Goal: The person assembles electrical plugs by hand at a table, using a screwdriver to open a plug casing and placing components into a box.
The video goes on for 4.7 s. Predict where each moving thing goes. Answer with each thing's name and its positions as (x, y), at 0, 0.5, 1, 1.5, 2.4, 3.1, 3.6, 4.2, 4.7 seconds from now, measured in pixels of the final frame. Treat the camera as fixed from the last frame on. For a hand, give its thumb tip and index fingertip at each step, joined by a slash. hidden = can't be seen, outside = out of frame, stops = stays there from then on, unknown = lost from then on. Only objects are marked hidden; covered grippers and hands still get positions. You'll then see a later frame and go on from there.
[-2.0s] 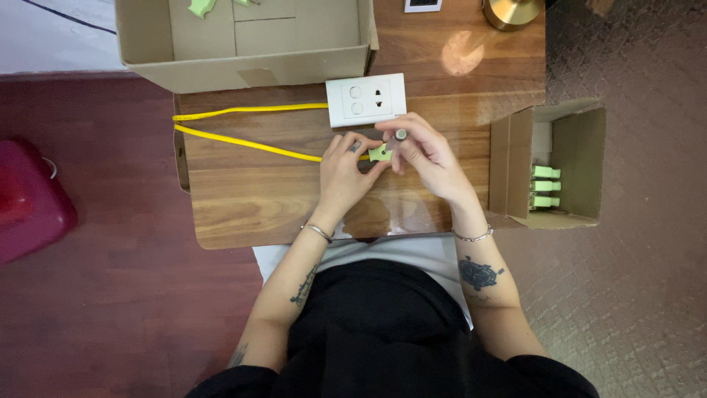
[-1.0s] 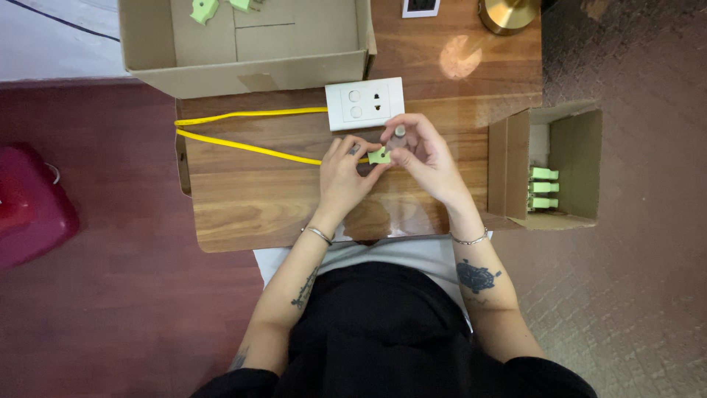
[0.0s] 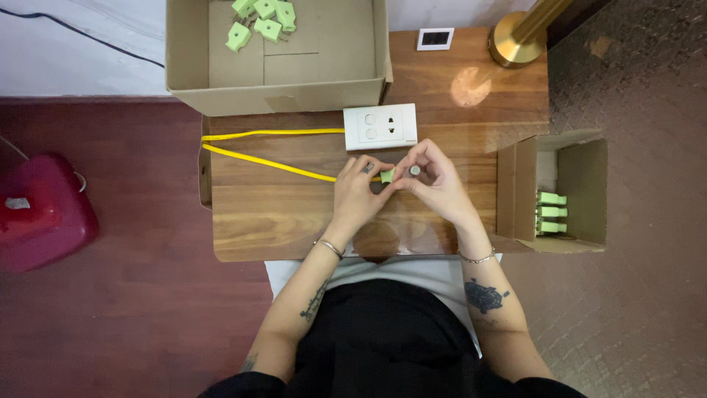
clear-handled screwdriver: (412, 171) (406, 161) (409, 168) (407, 161) (409, 158) (411, 165) (464, 166) (448, 147) (450, 152)
right hand: (390, 184)/(404, 164) (406, 164)/(392, 150) (391, 178)/(401, 160) (398, 174)/(397, 145) (408, 166)/(403, 144) (401, 170)/(401, 157) (450, 161)/(462, 156) (453, 170)/(453, 166) (422, 173)/(417, 166)

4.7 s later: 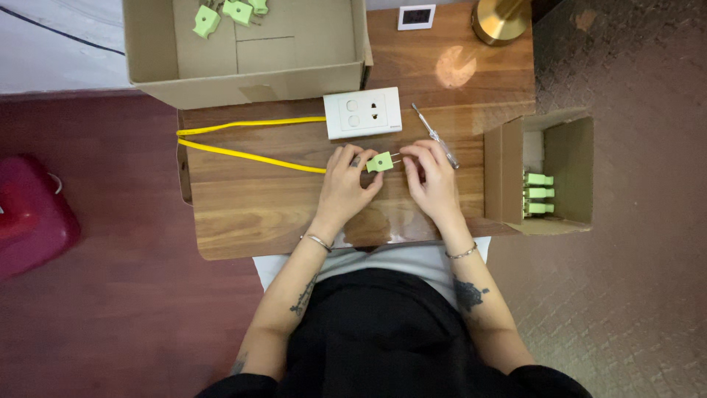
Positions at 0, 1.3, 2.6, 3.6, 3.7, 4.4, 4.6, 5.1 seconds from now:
green plug cover half: (380, 163) (380, 173) (391, 155) (393, 152) (398, 149) stops
metal plug prong: (395, 155) (396, 168) (394, 168) (394, 169) (394, 169) (393, 169) (394, 169) (396, 163)
metal plug prong: (397, 163) (396, 176) stops
left hand: (379, 175)/(375, 157) (361, 178)/(359, 176) stops
right hand: (407, 159)/(402, 152) (385, 184)/(385, 165) (400, 161)/(393, 151) (405, 156)/(397, 150) (410, 155)/(401, 148) (398, 168)/(399, 167) (398, 171)/(398, 168) (407, 166)/(406, 166)

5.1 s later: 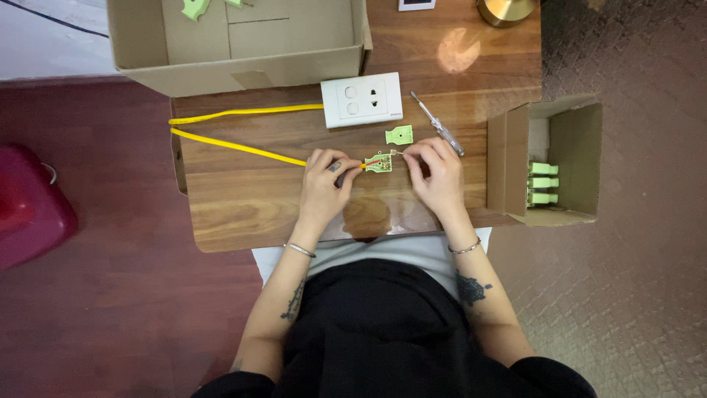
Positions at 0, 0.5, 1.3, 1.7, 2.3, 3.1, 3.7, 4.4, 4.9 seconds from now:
metal plug prong: (393, 167) (392, 168) (394, 165) (405, 153) (401, 155) hidden hidden hidden hidden
left hand: (360, 168)/(358, 167) (360, 168)/(359, 167) (360, 168)/(359, 167) (360, 168)/(358, 167) (359, 169)/(358, 168) (356, 173)/(360, 169) (349, 172)/(355, 167) (360, 140)/(368, 139) (348, 149)/(357, 144)
right hand: (407, 156)/(406, 156) (405, 157)/(405, 155) (400, 166)/(399, 165) (415, 160)/(415, 160) (404, 166)/(403, 159) (390, 172)/(390, 156) stops

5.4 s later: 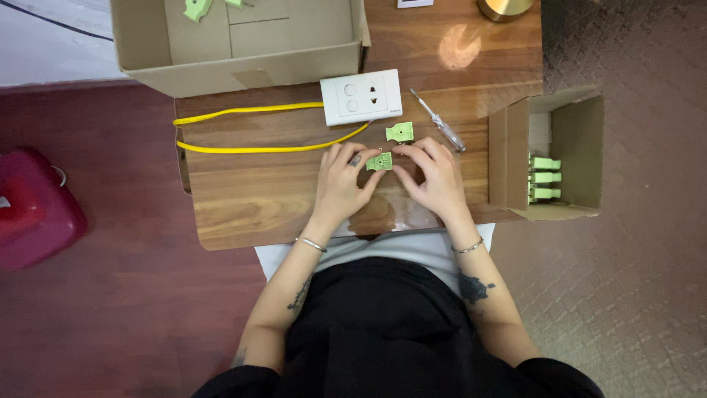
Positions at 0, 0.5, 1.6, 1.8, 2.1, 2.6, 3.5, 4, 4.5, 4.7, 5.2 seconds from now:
metal plug prong: hidden (403, 154) (393, 164) stops
right hand: (395, 169)/(394, 150) (411, 160)/(409, 154) (398, 166)/(397, 163) (399, 166)/(397, 163) (398, 166)/(397, 163) (397, 165)/(398, 163) (396, 164)/(398, 162) (397, 164)/(398, 161) (412, 149)/(409, 148) stops

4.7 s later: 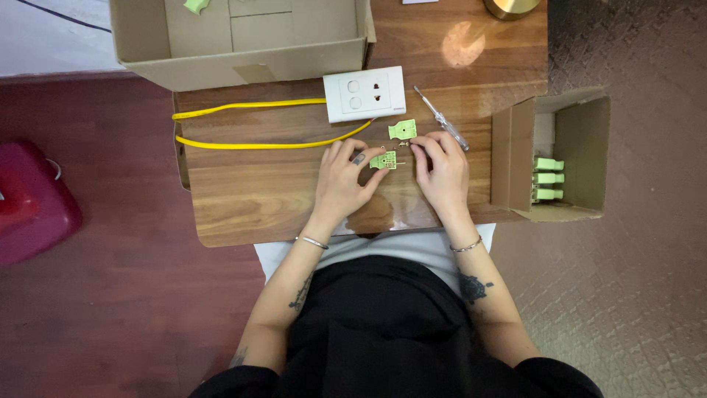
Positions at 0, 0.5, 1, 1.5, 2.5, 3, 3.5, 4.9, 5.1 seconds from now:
green plug cover half: (403, 130) (403, 130) (403, 130) (403, 130) (403, 130) (403, 130) (400, 130) (405, 137) (397, 148)
metal plug prong: (405, 144) (402, 147) (401, 149) (397, 156) (398, 157) (395, 156) (400, 156) (399, 156) hidden
right hand: (415, 147)/(413, 145) (412, 149)/(412, 149) (410, 153)/(410, 151) (405, 158)/(403, 157) (404, 155)/(401, 157) (397, 162)/(394, 159) (411, 141)/(400, 131) (403, 150)/(411, 129) (400, 160)/(401, 139)

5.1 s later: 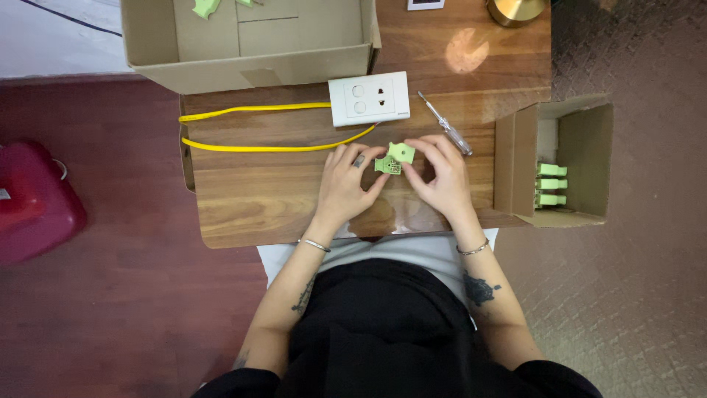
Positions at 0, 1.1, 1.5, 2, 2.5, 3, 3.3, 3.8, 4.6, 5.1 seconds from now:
green plug cover half: (401, 153) (388, 167) (387, 165) (388, 164) (388, 166) (387, 164) stops
small metal screw: (386, 151) (386, 151) (386, 151) (386, 151) (386, 151) (372, 157) (371, 158) (371, 156) hidden hidden
left hand: (385, 179)/(385, 153) (385, 177)/(384, 158) (385, 172)/(379, 164) (386, 173)/(383, 163) (387, 181)/(387, 154) (366, 163)/(371, 158) (367, 161)/(370, 154) (367, 159)/(369, 157) (386, 164)/(386, 162) (385, 172)/(386, 167)
right hand: (403, 165)/(405, 143) (394, 177)/(393, 160) (395, 173)/(395, 159) (394, 176)/(397, 167) (393, 174)/(396, 157) stops

